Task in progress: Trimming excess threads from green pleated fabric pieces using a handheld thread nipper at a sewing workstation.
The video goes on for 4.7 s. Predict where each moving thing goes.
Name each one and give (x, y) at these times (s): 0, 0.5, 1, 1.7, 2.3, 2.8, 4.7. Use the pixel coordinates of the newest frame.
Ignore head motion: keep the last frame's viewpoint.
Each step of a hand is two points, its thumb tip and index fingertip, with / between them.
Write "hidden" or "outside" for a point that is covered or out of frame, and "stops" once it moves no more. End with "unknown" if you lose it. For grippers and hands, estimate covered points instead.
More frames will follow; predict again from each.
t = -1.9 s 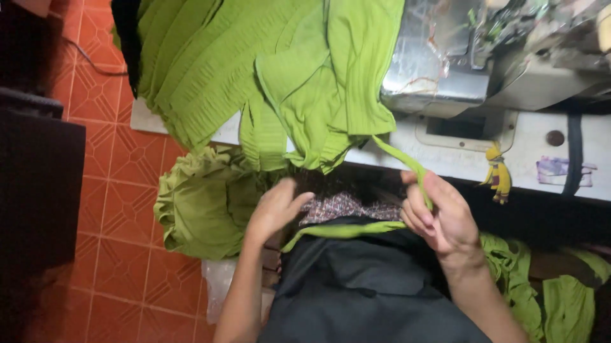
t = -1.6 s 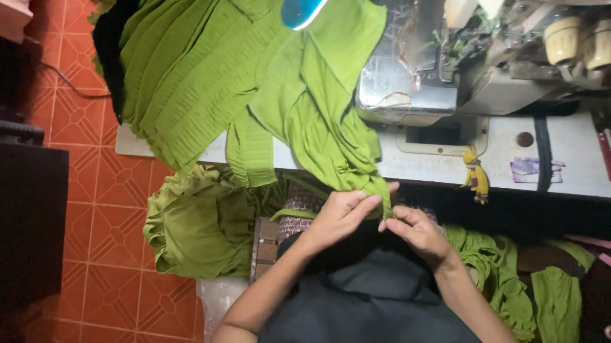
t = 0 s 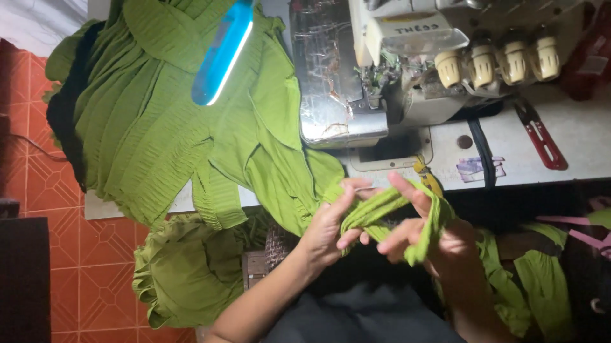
green sewn garment piece: (267, 143) (281, 148) (281, 148) (166, 308) hidden hidden hidden
narrow green fabric strip: (401, 212) (383, 228) (385, 209) hidden hidden hidden hidden
left hand: (351, 188)/(378, 185) (361, 245)/(356, 248) (295, 214)/(279, 227) outside (236, 331)/(235, 328) (416, 284)/(410, 274) unknown
right hand: (423, 243)/(411, 196) (396, 231)/(375, 221) (404, 194)/(407, 180) (179, 259)/(184, 261) (313, 247)/(297, 239) outside (417, 234)/(413, 229)

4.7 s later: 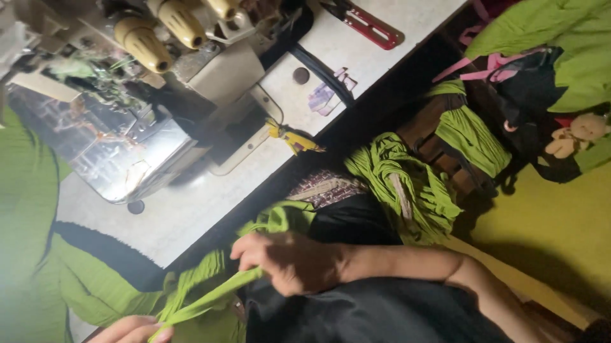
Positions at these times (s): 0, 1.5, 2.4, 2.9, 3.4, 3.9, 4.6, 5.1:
green smocked fabric panel with long straps: (215, 286) (258, 204) (263, 201) (202, 223) (141, 293) (55, 245) (113, 209) (104, 198)
right hand: (267, 256)/(248, 268) (280, 122)/(290, 129) (284, 42)/(300, 43) (273, 49)/(286, 46) (314, 56)/(325, 61) (299, 261)/(305, 260) (210, 218)/(188, 196) (213, 197)/(192, 130)

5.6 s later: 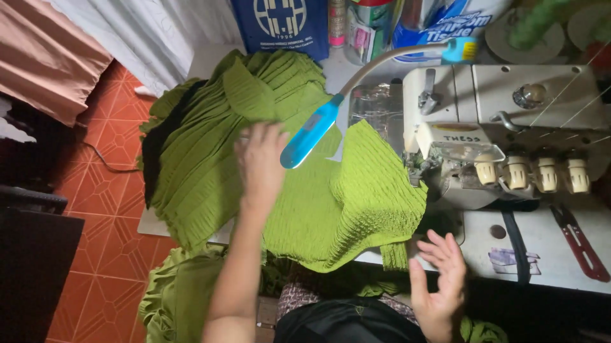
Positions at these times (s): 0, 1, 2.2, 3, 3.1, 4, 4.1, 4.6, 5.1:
green ribbed fabric band: hidden (314, 316) (345, 308) (364, 306) (358, 322) (356, 323) (351, 323) (379, 244) (383, 236)
left hand: (288, 143)/(288, 134) (317, 314)/(315, 299) (294, 268)/(294, 269) (346, 300)/(355, 294) (345, 303)/(361, 301) (358, 334)/(350, 309) (340, 332)/(322, 309) (417, 226)/(424, 224) (423, 196)/(402, 186)
right hand: (412, 262)/(442, 236) (340, 309)/(327, 297) (383, 330)/(379, 337) (373, 315)/(368, 291) (379, 306)/(364, 299) (359, 326)/(370, 334) (366, 322)/(373, 330) (396, 260)/(390, 245) (398, 260)/(400, 261)

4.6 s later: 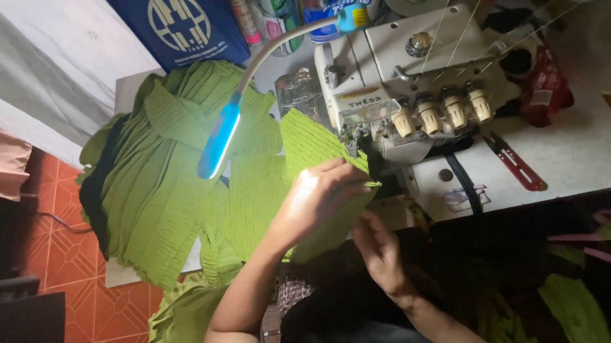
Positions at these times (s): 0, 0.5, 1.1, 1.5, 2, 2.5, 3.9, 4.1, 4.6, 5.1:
green smocked fabric panel with long straps: (291, 181) (291, 181) (282, 174) (284, 176) (293, 180) (292, 182) (278, 177) (266, 125) (257, 139) (265, 137)
green ribbed fabric band: (334, 219) (339, 211) (337, 216) (341, 212) (342, 196) (339, 195) (337, 196) (341, 213) (334, 198) (333, 212)
left hand: (357, 192)/(363, 188) (359, 162)/(338, 159) (335, 165)/(339, 156) (378, 184)/(362, 145) (359, 252)/(351, 260) (368, 252)/(356, 255) (274, 227)/(280, 220) (166, 137)/(159, 125) (325, 301)/(329, 295) outside
right hand: (357, 229)/(349, 217) (361, 228)/(363, 228) (354, 237)/(361, 235) (370, 229)/(373, 230) (374, 248)/(360, 232) (375, 244)/(361, 221) (355, 305)/(353, 285) (351, 328)/(348, 305) (333, 315)/(326, 290) (352, 310)/(335, 307)

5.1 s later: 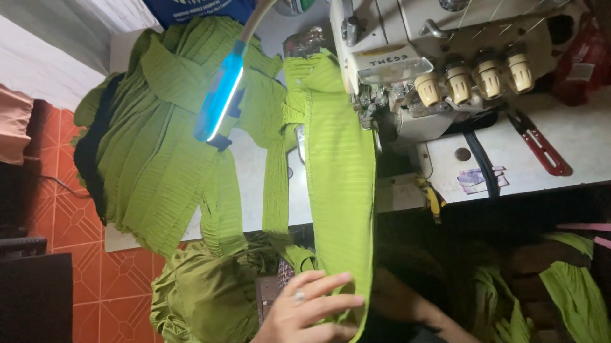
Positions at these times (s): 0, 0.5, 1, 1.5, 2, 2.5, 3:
green ribbed fabric band: (342, 191) (345, 169) (341, 142) (338, 133) (332, 125) (326, 105) (330, 116)
left hand: outside/(352, 334) (369, 292)/(356, 303) (376, 261)/(362, 272) (378, 234)/(371, 237) (381, 213)/(374, 215) (384, 166)/(373, 174) (293, 235)/(312, 202)
right hand: (355, 290)/(337, 286) (363, 276)/(352, 278) (377, 237)/(365, 225) (374, 228)/(360, 220) (379, 193)/(367, 176) (373, 181)/(364, 166) (358, 193)/(359, 174)

